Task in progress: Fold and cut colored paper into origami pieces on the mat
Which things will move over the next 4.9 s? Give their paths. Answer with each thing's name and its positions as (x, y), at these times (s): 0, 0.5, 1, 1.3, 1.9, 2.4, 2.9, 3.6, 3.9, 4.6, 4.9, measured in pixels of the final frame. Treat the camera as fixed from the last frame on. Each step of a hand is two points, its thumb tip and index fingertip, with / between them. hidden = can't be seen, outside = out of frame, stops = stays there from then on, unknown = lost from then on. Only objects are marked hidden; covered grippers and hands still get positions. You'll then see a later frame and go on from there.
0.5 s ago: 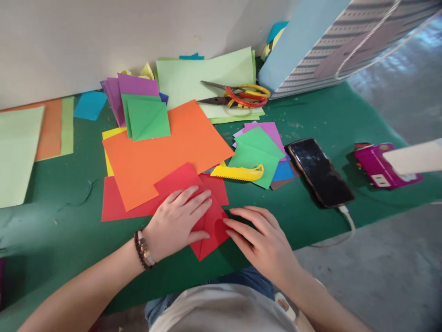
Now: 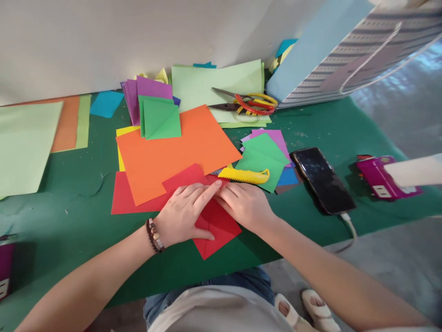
red paper strip with folded corner: (207, 218) (208, 217) (204, 220) (204, 220) (206, 222) (206, 217) (203, 203) (214, 218) (212, 209) (199, 199) (200, 204)
left hand: (214, 239)/(219, 182) (214, 239)/(220, 188) (214, 257)/(219, 196) (208, 257)/(220, 196) (211, 263)/(224, 208) (209, 254)/(224, 208) (208, 250)/(235, 237) (198, 230)/(203, 216) (202, 221)/(199, 199) (213, 255)/(227, 232) (202, 243)/(194, 182)
right hand: (218, 193)/(217, 197) (219, 202)/(217, 209) (212, 227)/(211, 231) (209, 241)/(207, 243) (228, 248)/(225, 248) (219, 251)/(220, 259) (235, 233)/(235, 211) (254, 250)/(252, 261) (245, 250)/(238, 254) (246, 207)/(237, 197) (234, 189)/(217, 177)

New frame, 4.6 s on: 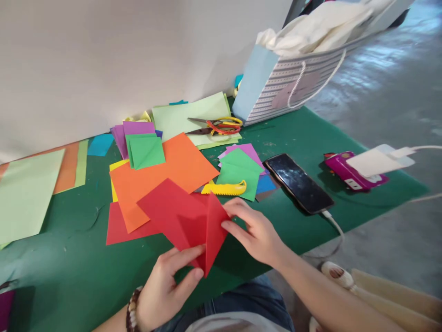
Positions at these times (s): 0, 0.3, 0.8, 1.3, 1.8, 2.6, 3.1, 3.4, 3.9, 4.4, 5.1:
red paper strip with folded corner: (188, 219) (189, 225) (194, 254) (191, 256) (195, 257) (198, 265) (196, 262) (168, 246) (188, 247) stops
yellow utility knife: (222, 188) (222, 188) (221, 189) (231, 195) (258, 224) (241, 212) (239, 208) (260, 203) (273, 199) stops
large orange paper sheet: (160, 175) (160, 175) (160, 175) (160, 175) (160, 175) (160, 175) (160, 175) (160, 175) (159, 177) (168, 185) (176, 187)
left hand: (200, 275)/(210, 249) (183, 262)/(170, 206) (199, 226)/(199, 211) (188, 225)/(193, 214) (188, 219)/(193, 213) (197, 232)/(196, 224) (196, 224)/(194, 222) (177, 213)/(172, 201) (160, 215)/(158, 192) (141, 221)/(149, 215) (132, 204)/(126, 206)
right hand: (224, 222)/(215, 214) (212, 206)/(197, 198) (226, 200)/(218, 187) (242, 202)/(238, 191) (264, 229)/(255, 213) (245, 218)/(235, 203) (243, 215)/(236, 201) (260, 210)/(256, 196) (213, 182)/(197, 177) (227, 190)/(214, 181) (213, 166)/(218, 155)

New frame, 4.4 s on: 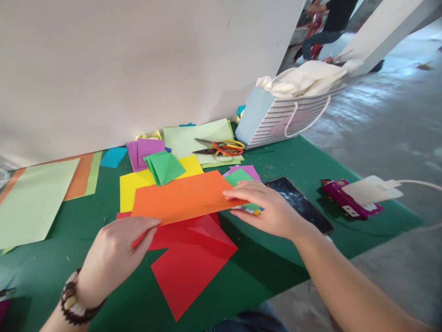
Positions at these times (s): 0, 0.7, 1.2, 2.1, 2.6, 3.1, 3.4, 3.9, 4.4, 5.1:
red paper strip with folded corner: (193, 263) (193, 263) (193, 263) (193, 263) (193, 263) (193, 263) (198, 273) (220, 229) (145, 239) (179, 209)
large orange paper sheet: (181, 198) (184, 200) (185, 201) (189, 192) (191, 190) (190, 187) (211, 183) stops
left hand: (153, 231)/(159, 225) (143, 214)/(135, 216) (140, 214)/(138, 202) (163, 220)/(174, 203) (168, 218)/(175, 200) (165, 217)/(175, 200) (165, 224)/(178, 216) (169, 310)/(169, 300) (197, 234)/(191, 212) (200, 235)/(192, 213)
right hand: (234, 206)/(222, 197) (220, 183)/(224, 173) (220, 183)/(224, 179) (225, 178)/(228, 165) (268, 160)/(255, 161) (224, 218)/(223, 202) (227, 242)/(208, 226) (258, 213)/(289, 184) (226, 229)/(250, 193) (227, 240)/(219, 214)

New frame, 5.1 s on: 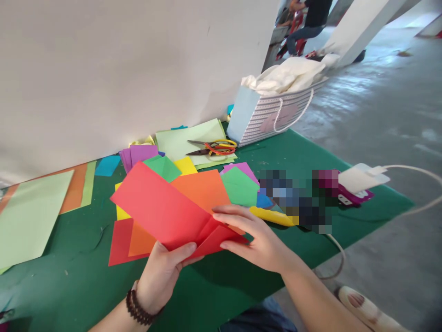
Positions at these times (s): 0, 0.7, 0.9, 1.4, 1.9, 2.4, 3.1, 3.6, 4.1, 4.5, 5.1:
red paper strip with folded corner: (174, 214) (169, 205) (166, 201) (135, 201) (149, 206) (151, 206) (182, 205) (161, 211) (159, 217) (163, 215) (135, 202)
left hand: (196, 239)/(188, 217) (185, 227)/(182, 207) (188, 226)/(185, 208) (180, 224)/(172, 207) (183, 226)/(177, 209) (183, 224)/(180, 211) (202, 243)/(206, 236) (193, 226)/(193, 228) (199, 234)/(204, 232) (193, 232)/(185, 219) (174, 220)/(170, 213)
right hand: (224, 241)/(213, 216) (216, 213)/(215, 201) (217, 211)/(216, 201) (226, 208)/(225, 196) (225, 222)/(223, 209) (219, 225)/(213, 211) (219, 228)/(218, 222) (221, 222)/(222, 202) (212, 220)/(206, 204) (240, 223)/(220, 218) (235, 246)/(220, 234)

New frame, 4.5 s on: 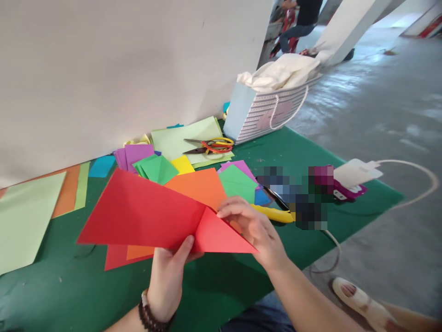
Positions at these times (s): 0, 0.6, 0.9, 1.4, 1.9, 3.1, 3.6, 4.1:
red paper strip with folded corner: (160, 217) (130, 204) (155, 202) (133, 206) (195, 242) (181, 247) (178, 240) (156, 236)
left hand: (192, 233)/(183, 219) (171, 221)/(168, 214) (173, 222)/(172, 218) (165, 218)/(164, 211) (167, 225)/(171, 220) (147, 172)/(142, 178) (138, 170)/(133, 179) unknown
right hand: (239, 223)/(219, 218) (234, 246)/(219, 234) (223, 228)/(224, 237) (219, 226)/(213, 226) (238, 200)/(229, 195) (231, 206)/(218, 201) (232, 205)/(221, 199) (232, 210)/(219, 205)

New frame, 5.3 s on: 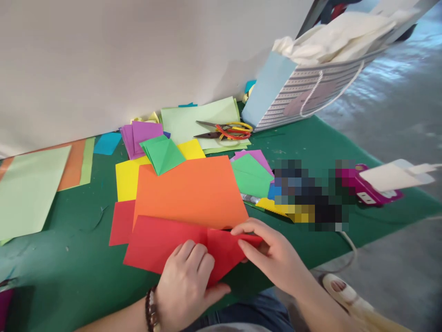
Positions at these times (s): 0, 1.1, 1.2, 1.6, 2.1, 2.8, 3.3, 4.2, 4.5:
red paper strip with folded corner: (185, 242) (188, 237) (190, 243) (197, 267) (197, 276) (206, 288) (205, 287) (203, 286) (171, 293)
yellow utility knife: (275, 207) (275, 207) (275, 207) (272, 204) (311, 229) (282, 284) (280, 283) (350, 288) (279, 203)
left hand: (225, 283)/(211, 275) (233, 317)/(240, 310) (209, 269)/(216, 246) (196, 237)/(204, 220) (214, 256)/(216, 239) (216, 267)/(231, 252) (216, 269)/(231, 253) (224, 301)/(225, 263) (214, 317)/(224, 295)
right hand: (240, 240)/(233, 236) (229, 225)/(223, 191) unknown

